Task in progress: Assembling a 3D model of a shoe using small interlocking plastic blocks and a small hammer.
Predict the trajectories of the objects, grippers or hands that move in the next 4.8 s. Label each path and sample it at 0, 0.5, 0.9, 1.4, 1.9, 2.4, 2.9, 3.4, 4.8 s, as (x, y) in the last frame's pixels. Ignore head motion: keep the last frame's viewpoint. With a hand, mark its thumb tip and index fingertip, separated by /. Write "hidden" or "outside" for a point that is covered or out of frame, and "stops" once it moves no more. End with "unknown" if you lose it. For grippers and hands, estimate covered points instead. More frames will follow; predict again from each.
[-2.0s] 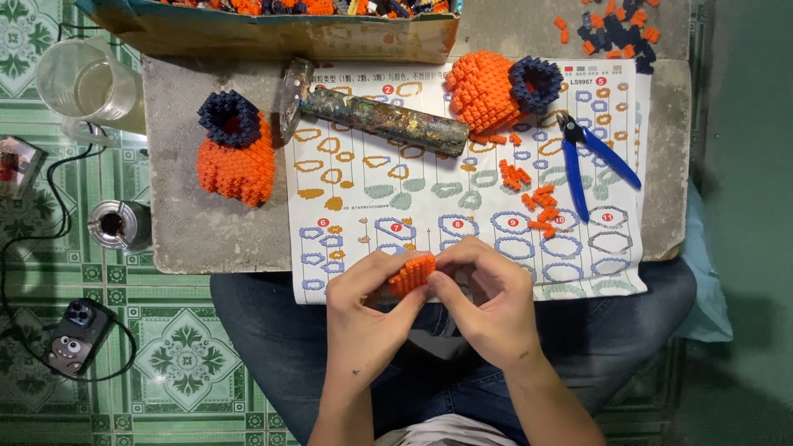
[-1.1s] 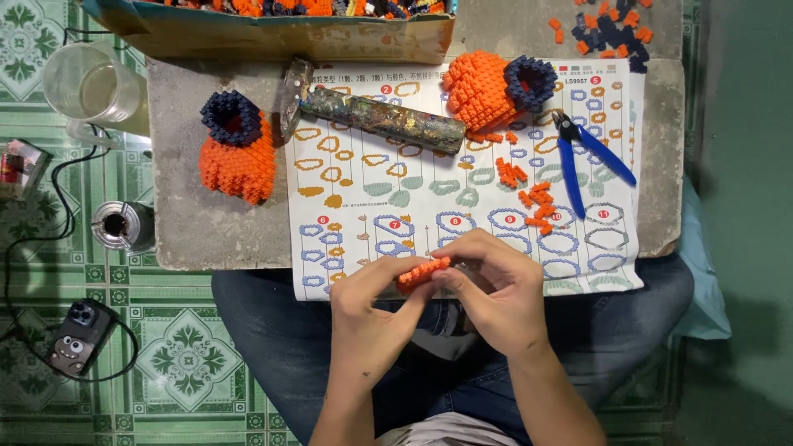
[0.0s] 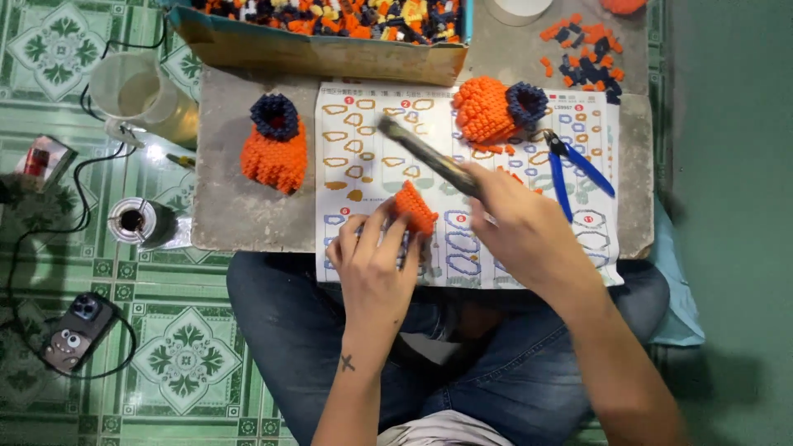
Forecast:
flat orange block panel: (415, 208) (422, 212) (423, 212) (421, 206) (421, 207) (422, 210) (428, 205) (431, 199) (420, 204)
small worn hammer: (440, 161) (459, 212) (461, 215) (469, 226) (480, 228) (449, 165) (419, 121) (422, 117) (421, 108)
left hand: (424, 232)/(412, 215) (427, 232)/(417, 213) (426, 231)/(416, 211) (428, 232)/(417, 208) (424, 233)/(412, 211) (428, 232)/(416, 214) (427, 241)/(421, 215) (429, 242)/(422, 219) (415, 247)/(407, 221)
right hand: (476, 197)/(459, 162) (484, 252)/(474, 208) (483, 254)/(474, 212) (492, 269)/(484, 227) (503, 279)/(501, 237) (488, 203)/(460, 172) (466, 183)/(432, 133) (459, 193)/(442, 152) (478, 188)/(466, 152)

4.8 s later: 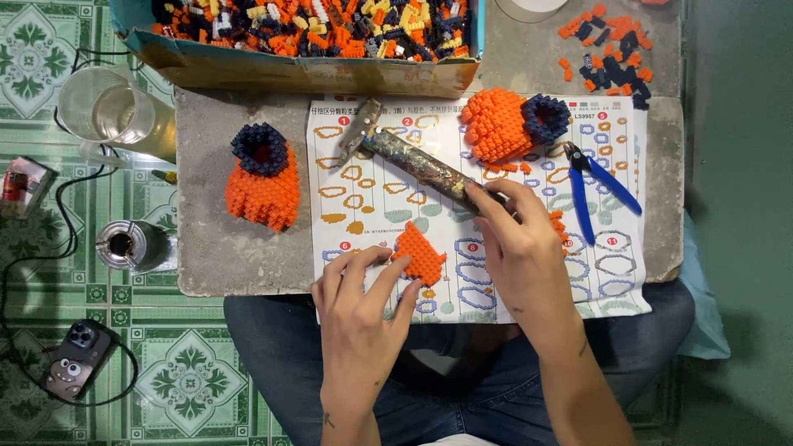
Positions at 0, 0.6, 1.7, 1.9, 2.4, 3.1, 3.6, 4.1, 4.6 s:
flat orange block panel: (419, 254) (418, 254) (454, 283) (451, 284) (438, 294) stops
small worn hammer: (415, 162) (399, 153) (468, 217) stops
small orange block piece: hidden hidden (502, 219) (496, 228) (482, 226) (519, 234) (509, 322) (503, 326) (494, 318)
left hand: (416, 289)/(406, 261) (415, 289)/(407, 260) (439, 301)/(437, 284) (454, 304)/(454, 286) (488, 244)/(497, 226) (516, 248)/(516, 240) (507, 340)/(507, 323) (503, 348)/(501, 327) (494, 335)/(493, 318)
right hand: (483, 223)/(469, 186) (474, 214)/(456, 175) (506, 225)/(506, 213) (511, 230)/(513, 216) (520, 229)/(517, 223) (538, 240)/(538, 236) (505, 317)/(513, 313) (500, 322)/(508, 321) (490, 316)/(497, 313)

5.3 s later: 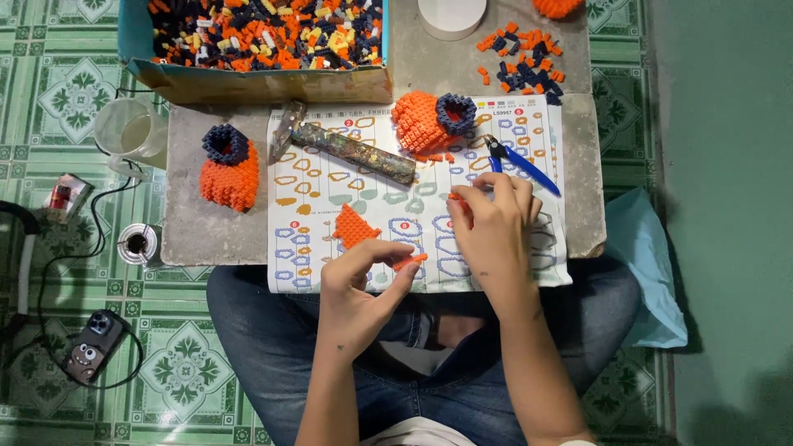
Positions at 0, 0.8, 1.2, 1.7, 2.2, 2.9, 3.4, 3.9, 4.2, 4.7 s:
flat orange block panel: (354, 228) (354, 228) (354, 228) (354, 228) (354, 228) (369, 233) (398, 257) (396, 260) stops
small orange block piece: (410, 261) (410, 262) (411, 262) (409, 259) (400, 257) (421, 229) hidden hidden hidden hidden
left hand: (418, 266)/(416, 253) (407, 277)/(401, 257) (407, 274)/(402, 254) (407, 274)/(404, 253) (404, 275)/(394, 238) (390, 246)/(365, 211) (406, 259)/(405, 232) (407, 260)/(406, 238) stops
right hand: (450, 197)/(454, 196) (421, 271)/(422, 261) (422, 268)/(416, 259) (421, 269)/(416, 257) (420, 267)/(413, 253) (427, 246)/(418, 231) (418, 260)/(410, 247) (416, 264)/(407, 250) (413, 267)/(404, 252) (414, 271)/(405, 254)

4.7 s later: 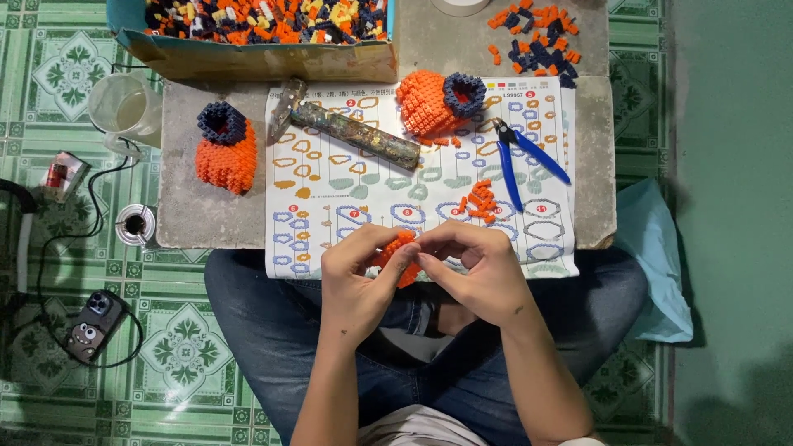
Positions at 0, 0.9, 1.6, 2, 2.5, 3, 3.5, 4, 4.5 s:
right hand: (419, 262)/(411, 244) (418, 265)/(412, 249) (415, 265)/(410, 252) (414, 267)/(411, 255) (424, 254)/(418, 239) (424, 254)/(416, 241) (421, 247)/(417, 239) (421, 242)/(418, 236) (418, 238)/(416, 230)

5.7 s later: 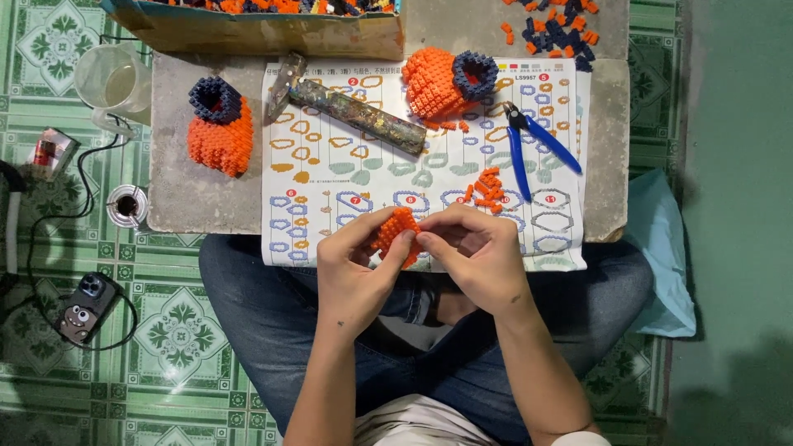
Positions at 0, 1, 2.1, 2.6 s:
flat orange block panel: (398, 235) (381, 234) stops
left hand: (413, 239)/(402, 206) (402, 227)/(396, 218) (405, 231)/(401, 228) (413, 235)/(401, 219)
right hand: (420, 237)/(416, 226) (402, 234)/(398, 229) (405, 240)/(400, 241) (406, 240)/(404, 236)

